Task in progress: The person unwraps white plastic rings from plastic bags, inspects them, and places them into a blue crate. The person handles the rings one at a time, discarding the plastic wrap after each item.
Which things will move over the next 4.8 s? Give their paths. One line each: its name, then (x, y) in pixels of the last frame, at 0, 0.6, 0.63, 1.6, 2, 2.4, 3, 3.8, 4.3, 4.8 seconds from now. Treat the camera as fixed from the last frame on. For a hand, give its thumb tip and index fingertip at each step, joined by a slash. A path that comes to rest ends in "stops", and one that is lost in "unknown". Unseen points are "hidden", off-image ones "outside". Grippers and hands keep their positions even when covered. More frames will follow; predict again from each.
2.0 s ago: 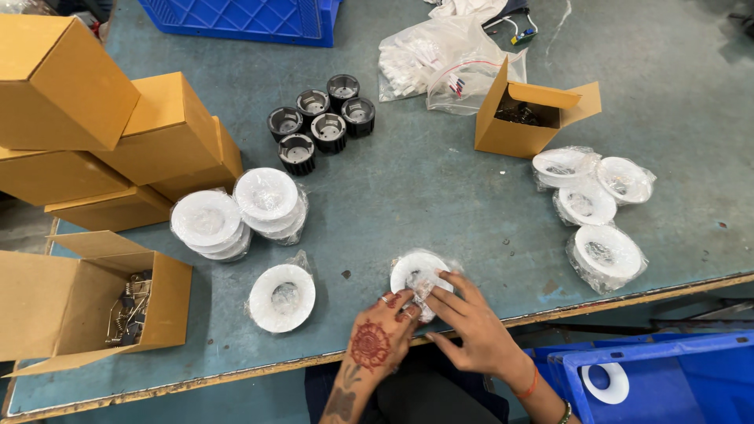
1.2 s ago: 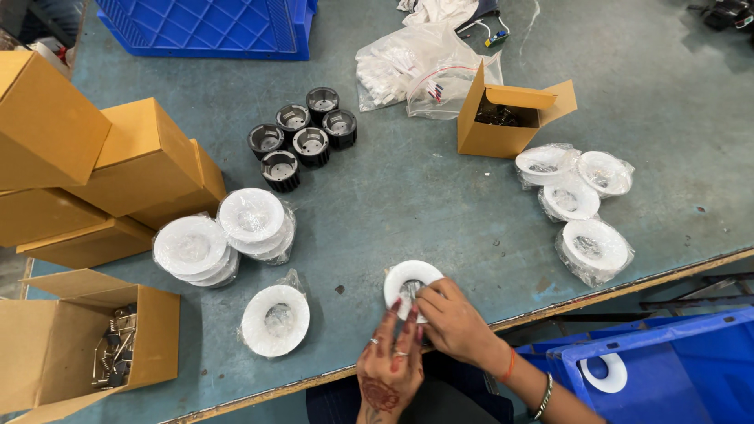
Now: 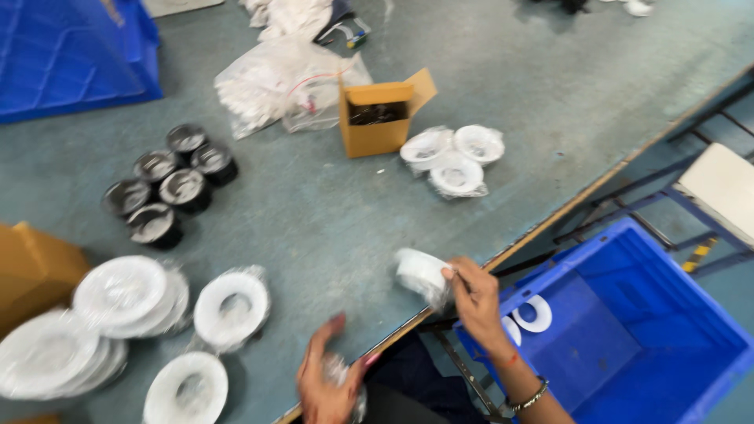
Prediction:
white plastic ring: (422, 274) (309, 311) (313, 312) (330, 328) (347, 345) (379, 299) (398, 308) (373, 324) (363, 319) (355, 320)
clear plastic bag: (424, 280) (324, 310) (327, 311) (357, 323) (350, 334) (331, 332) (411, 343) (408, 382) (408, 346) (408, 350)
crumpled plastic wrap wad: (339, 375) (328, 371) (331, 370) (333, 385) (332, 393) (326, 383) (340, 386) (359, 390) (359, 378) (352, 387)
left hand: (362, 359)/(336, 332) (316, 317)/(301, 308) (321, 317)/(305, 309) (336, 327)/(324, 329) (321, 337)/(322, 344) (296, 339)/(302, 349) (391, 332)/(373, 305) (388, 349)/(364, 300) (381, 337)/(351, 291) (387, 347)/(357, 311)
right hand: (446, 270)/(441, 271) (352, 313)/(356, 286) (345, 315)/(347, 293) (386, 309)/(368, 310) (365, 317)/(356, 316) (407, 282)/(397, 295) (408, 297)/(416, 300) (395, 357)/(384, 348) (406, 267)/(412, 286) (393, 276)/(390, 253)

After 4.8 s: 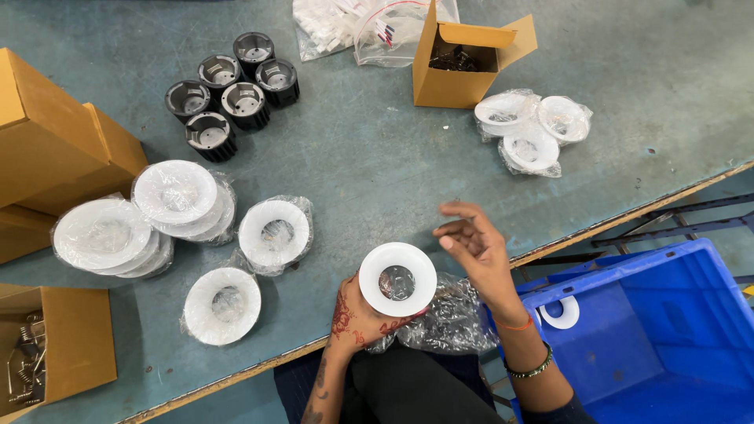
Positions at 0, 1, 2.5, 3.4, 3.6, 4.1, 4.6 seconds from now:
white plastic ring: (397, 279) (408, 290) (408, 291) (368, 280) stops
clear plastic bag: (448, 320) (448, 332) (444, 339) (399, 326) (409, 326) (414, 324) (414, 321)
left hand: (423, 312)/(395, 270) (420, 319)/(397, 261) (417, 314)/(393, 254) (388, 288)/(345, 254) (390, 289)/(346, 254) (397, 291)/(352, 256) (397, 293)/(350, 253)
right hand: (442, 242)/(443, 217) (411, 253)/(405, 243) (406, 273)/(399, 254) (359, 342)/(385, 260) (375, 328)/(391, 257) (415, 266)/(398, 268) (423, 269)/(410, 241)

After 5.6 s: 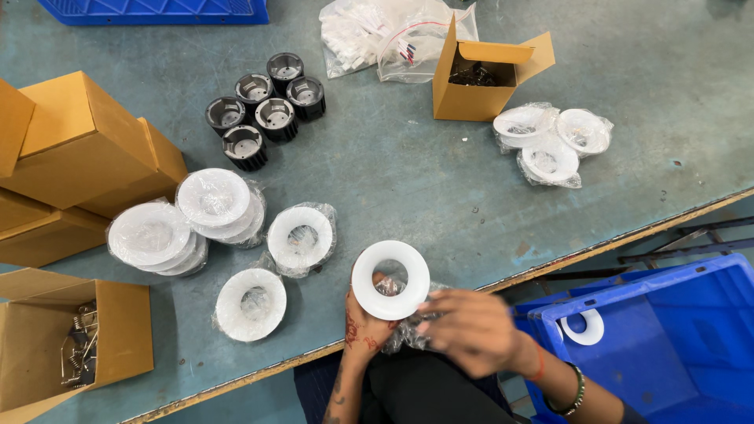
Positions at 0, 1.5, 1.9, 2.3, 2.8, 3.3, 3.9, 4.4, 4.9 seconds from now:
white plastic ring: (390, 279) (644, 238) (659, 260) (646, 331) (616, 323) stops
clear plastic bag: (415, 325) (440, 314) (439, 316) (436, 319) (418, 288) (398, 319) (386, 318) (376, 317) (360, 306)
left hand: (411, 300)/(386, 273) (412, 300)/(405, 280) (410, 301)/(405, 285) (420, 312)/(395, 301) (396, 302)/(390, 270) (368, 315)/(380, 306) (364, 312)/(367, 312) (399, 332)/(366, 303) (373, 297)/(364, 302)
right hand: (441, 328)/(425, 323) (660, 254)/(664, 244) (674, 278)/(677, 271) (661, 341)/(662, 340) (660, 322)/(672, 314) (549, 209)/(557, 196) (356, 308)/(345, 302) (377, 316)/(386, 285) (513, 152)/(521, 125)

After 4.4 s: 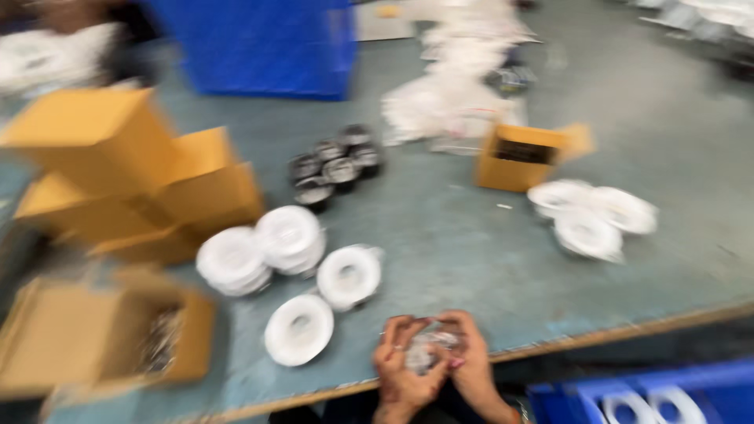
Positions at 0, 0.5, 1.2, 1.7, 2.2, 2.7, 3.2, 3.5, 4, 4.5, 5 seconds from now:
white plastic ring: (558, 196) (561, 196) (438, 282) (436, 299) (441, 301) (443, 309) (451, 318) (481, 306) (478, 322) (453, 342) (454, 341)
clear plastic bag: (429, 345) (414, 335) hidden hidden hidden hidden hidden hidden hidden hidden hidden
clear plastic bag: (558, 197) (561, 198) (452, 290) (451, 304) (461, 299) (455, 306) (459, 306) (431, 298) (463, 265) (473, 274) (473, 274)
crumpled plastic wrap wad: hidden hidden (424, 332) (425, 348) (435, 344) (441, 344) (435, 350) (426, 336) hidden hidden hidden
left hand: (452, 359)/(425, 328) (425, 328)/(417, 332) (422, 294)/(418, 279) (426, 308)/(412, 286) (428, 310)/(412, 290) (435, 308)/(417, 289) (427, 312)/(428, 308) (415, 305)/(401, 282) (468, 343)/(435, 282) (461, 361)/(449, 300) (465, 365)/(451, 301)
right hand: (427, 346)/(438, 320) (565, 214)/(574, 192) (481, 319)/(478, 318) (487, 315)/(480, 311) (511, 295)/(500, 293) (487, 299)/(481, 295) (486, 313)/(487, 294) (506, 302)/(506, 285) (511, 316)/(506, 296) (469, 333)/(474, 315) (481, 295)/(476, 317)

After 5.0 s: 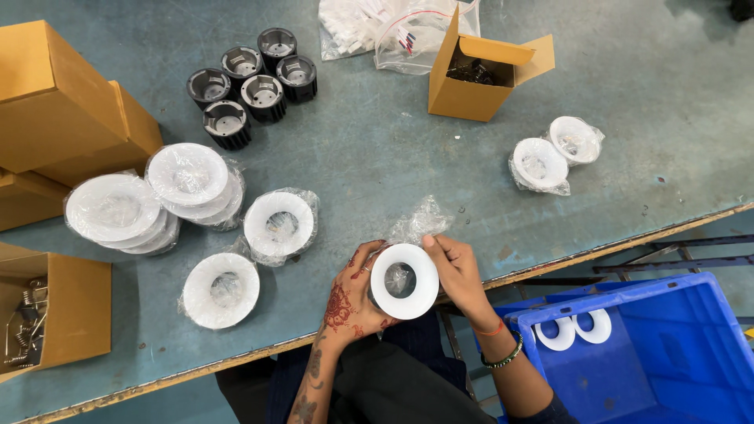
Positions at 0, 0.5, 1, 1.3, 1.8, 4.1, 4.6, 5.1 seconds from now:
white plastic ring: (404, 280) (403, 279) (393, 277) (392, 274) (383, 264) (651, 350) (640, 338) (633, 345)
clear plastic bag: (421, 223) (421, 223) (421, 223) (421, 223) (421, 223) hidden hidden (388, 255)
left hand: (411, 313)/(396, 248) (404, 308)/(392, 245) (404, 294)/(387, 238) (401, 293)/(383, 240) (396, 281)/(372, 243) unknown
right hand: (427, 238)/(423, 261) (421, 262)/(425, 260) (432, 285)/(417, 252) (416, 286)/(412, 244) (381, 316)/(372, 294) (675, 355)/(668, 356) (644, 347)/(646, 346) (673, 352)/(699, 363)

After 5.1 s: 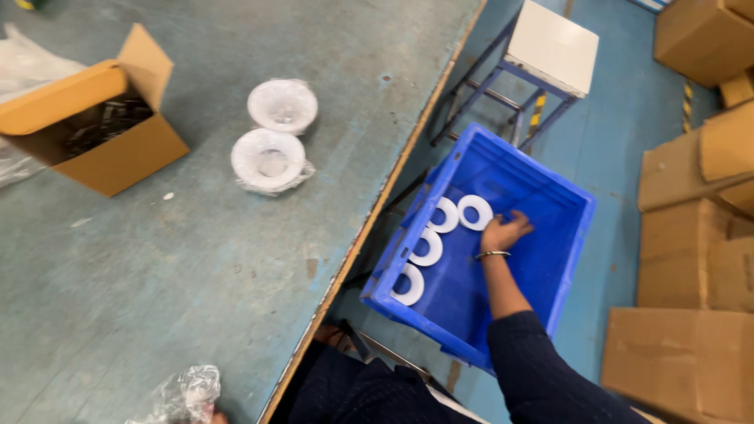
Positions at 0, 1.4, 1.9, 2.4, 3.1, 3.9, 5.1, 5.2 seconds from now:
white plastic ring: (269, 160) (235, 342) (216, 362) (233, 341) (287, 233) (222, 370) (234, 371) (234, 372)
clear plastic bag: (271, 165) (207, 381) outside (174, 402) outside outside stops
left hand: (219, 400)/(184, 390) (186, 418)/(173, 422) outside outside outside outside outside outside
right hand: (502, 209)/(520, 204) (226, 382)/(205, 376) outside (228, 386)/(209, 380) (276, 288)/(264, 281) outside/(183, 364) (168, 413)/(165, 391) outside/(146, 406)

